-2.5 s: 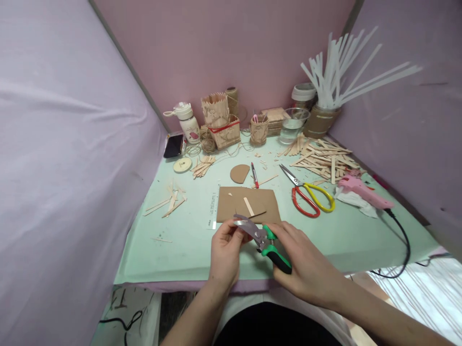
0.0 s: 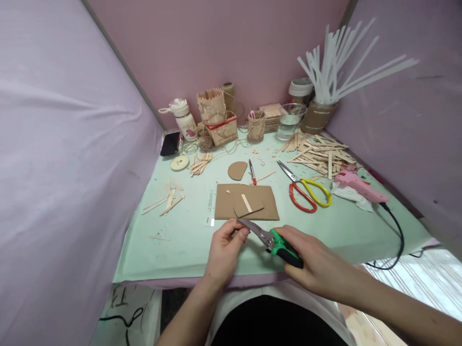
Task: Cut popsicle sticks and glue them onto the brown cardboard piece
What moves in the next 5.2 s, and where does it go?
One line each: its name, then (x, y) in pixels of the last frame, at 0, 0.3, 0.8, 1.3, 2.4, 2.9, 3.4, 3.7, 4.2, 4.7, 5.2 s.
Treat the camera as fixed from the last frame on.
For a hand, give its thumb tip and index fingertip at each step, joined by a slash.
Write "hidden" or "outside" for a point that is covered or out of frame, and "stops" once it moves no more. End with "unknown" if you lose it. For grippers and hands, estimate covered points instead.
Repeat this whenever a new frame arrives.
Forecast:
green and black pruning shears: (272, 241) (274, 239) (271, 243) (275, 244) (277, 246) (280, 242) (272, 242) (271, 242) (272, 243) (274, 245) (279, 230)
left hand: (247, 227)/(249, 232) (245, 225)/(248, 224) (246, 228)/(250, 226) (249, 231)/(252, 233) (251, 234)/(253, 231) (254, 234)/(254, 234) (250, 225)/(246, 223) (250, 225)/(246, 223) (252, 226)/(248, 226) (253, 228)/(249, 226) (250, 220)/(249, 224)
right hand: (290, 259)/(271, 242) (289, 259)/(270, 234) (287, 261)/(268, 237) (295, 262)/(278, 249) (295, 264)/(281, 251) (299, 261)/(287, 251) (284, 260)/(272, 241) (281, 260)/(270, 241) (285, 261)/(276, 247) (287, 265)/(281, 254) (290, 253)/(278, 237)

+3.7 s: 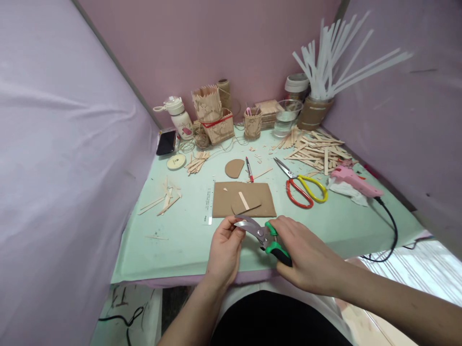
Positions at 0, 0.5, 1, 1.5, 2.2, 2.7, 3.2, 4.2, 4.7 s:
green and black pruning shears: (268, 238) (269, 240) (271, 242) (276, 227) (278, 211) (282, 197) (284, 186) stops
short popsicle stick: (238, 224) (239, 225) (240, 226) (244, 220) (241, 217) (236, 214) (242, 201) stops
left hand: (247, 223)/(243, 220) (249, 224)/(245, 223) (249, 226)/(246, 224) (247, 218)/(246, 222) (245, 214)/(239, 208) (240, 210)/(232, 208) (248, 201)/(238, 187) (241, 214)/(242, 191) (240, 215)/(242, 191)
right hand: (278, 256)/(267, 237) (282, 257)/(273, 244) (284, 261)/(278, 250) (287, 249)/(275, 234) (285, 231)/(275, 215) (284, 214)/(282, 201) (276, 195)/(283, 173) (250, 212)/(240, 185) (249, 213)/(241, 187)

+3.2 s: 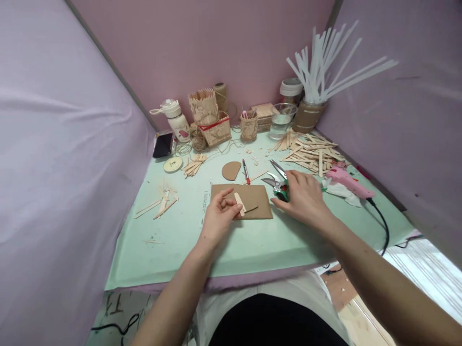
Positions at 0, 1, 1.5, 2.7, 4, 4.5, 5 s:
left hand: (245, 203)/(235, 190) (238, 216)/(239, 193) (236, 217)/(239, 193) (237, 217)/(241, 195) (235, 218)/(241, 195) (238, 216)/(249, 205) (236, 216)/(249, 205)
right hand: (272, 197)/(279, 175) (246, 214)/(237, 187) (246, 215)/(238, 189) (249, 212)/(239, 188) stops

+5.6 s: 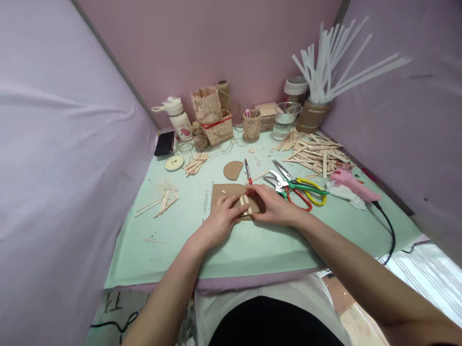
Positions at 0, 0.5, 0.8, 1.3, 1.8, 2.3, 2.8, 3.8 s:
green and black pruning shears: (284, 185) (284, 185) (284, 185) (284, 185) (284, 185) (281, 186) (286, 182) (262, 234)
short popsicle stick: (243, 205) (243, 205) (243, 205) (244, 205) (241, 204) (245, 216) (242, 215) (235, 219)
left hand: (237, 216)/(250, 206) (237, 215)/(250, 206) (237, 216)/(250, 206) (238, 217)/(250, 207) (233, 206)/(231, 193) (246, 207)/(247, 210) (242, 209)/(244, 210) (238, 218)/(241, 216)
right hand: (251, 213)/(243, 191) (251, 213)/(242, 187) (250, 213)/(243, 187) (249, 213)/(239, 189) (252, 212)/(242, 183) (270, 218)/(280, 175) (288, 204)/(290, 175) (275, 251)/(256, 220)

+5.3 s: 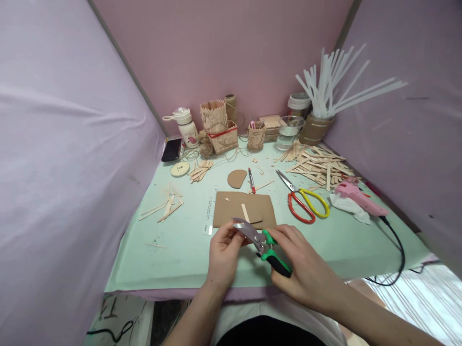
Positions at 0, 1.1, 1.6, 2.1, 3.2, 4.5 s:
green and black pruning shears: (264, 246) (271, 245) (273, 244) (271, 242) (279, 240) (274, 250)
short popsicle stick: (238, 229) (241, 230) (247, 230) (244, 228) (251, 227) (247, 238)
left hand: (244, 228)/(245, 227) (248, 231)/(251, 228) (249, 231)/(253, 232) (246, 229)/(249, 226) (248, 234)/(252, 233) (247, 235)/(254, 236)
right hand: (280, 265)/(260, 237) (284, 263)/(265, 238) (286, 262)/(270, 245) (284, 260)/(269, 238) (292, 258)/(279, 245) (288, 262)/(277, 250)

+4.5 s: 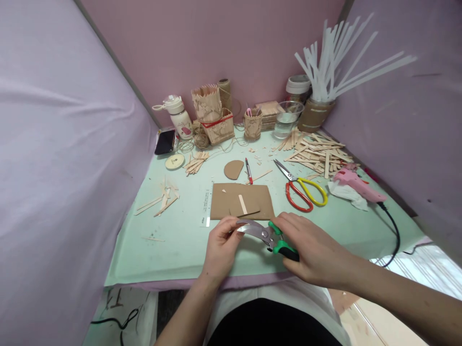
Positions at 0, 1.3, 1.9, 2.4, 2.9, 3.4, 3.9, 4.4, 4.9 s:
green and black pruning shears: (271, 239) (275, 181) stops
short popsicle stick: (243, 229) (248, 220) (239, 205) (239, 206) (240, 206) (240, 205) (240, 206) (239, 204) (253, 227)
left hand: (244, 226)/(250, 226) (253, 214)/(242, 203) (242, 216)/(237, 195) (241, 215)/(242, 194) (242, 214)/(248, 205) (241, 215)/(247, 205) (242, 215)/(245, 197) (239, 216)/(239, 194) (253, 220)/(243, 211)
right hand: (285, 251)/(275, 240) (252, 235)/(238, 203) (244, 214)/(236, 186) (244, 215)/(238, 187) (248, 213)/(238, 187) (247, 212)/(239, 186) (248, 213)/(238, 188) (248, 211)/(241, 184) (262, 236)/(241, 209)

